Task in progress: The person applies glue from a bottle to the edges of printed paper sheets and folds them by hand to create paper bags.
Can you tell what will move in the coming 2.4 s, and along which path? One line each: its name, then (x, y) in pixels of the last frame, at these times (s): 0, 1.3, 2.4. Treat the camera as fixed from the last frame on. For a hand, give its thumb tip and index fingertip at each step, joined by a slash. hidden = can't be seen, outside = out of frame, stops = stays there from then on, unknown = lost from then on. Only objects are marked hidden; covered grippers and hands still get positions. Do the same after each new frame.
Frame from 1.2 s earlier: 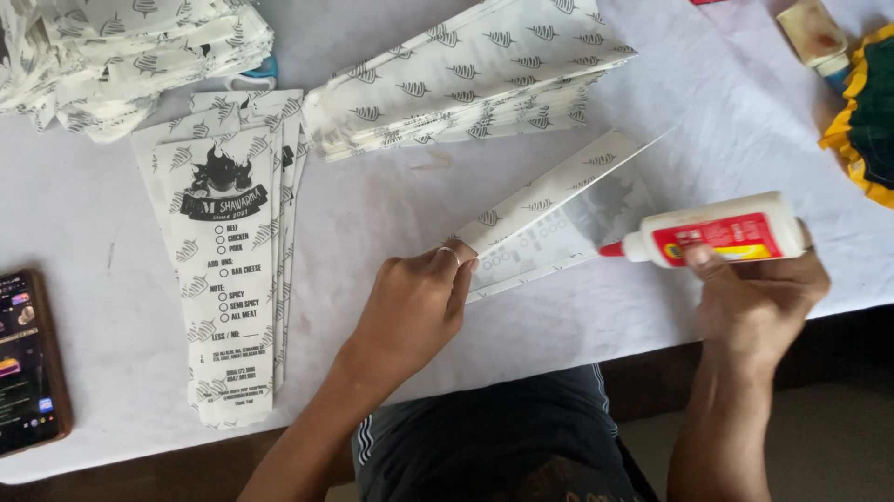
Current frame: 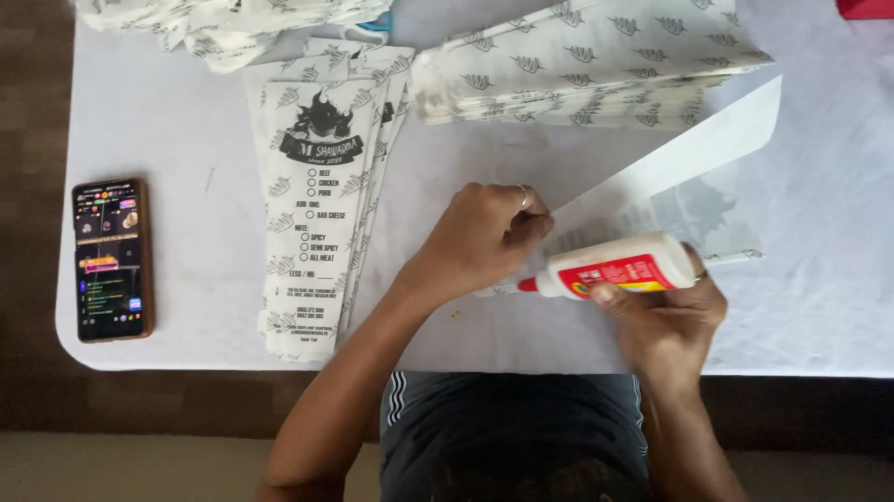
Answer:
white glue bottle with red cap: (615, 269) outside outside
printed paper wrapper sheet: (664, 195) (627, 226) (628, 227)
left hand: (541, 220)/(542, 225) (552, 276)/(557, 279) (535, 266)/(510, 238)
right hand: (589, 294)/(630, 263) (726, 262)/(724, 254) (763, 246)/(765, 234)

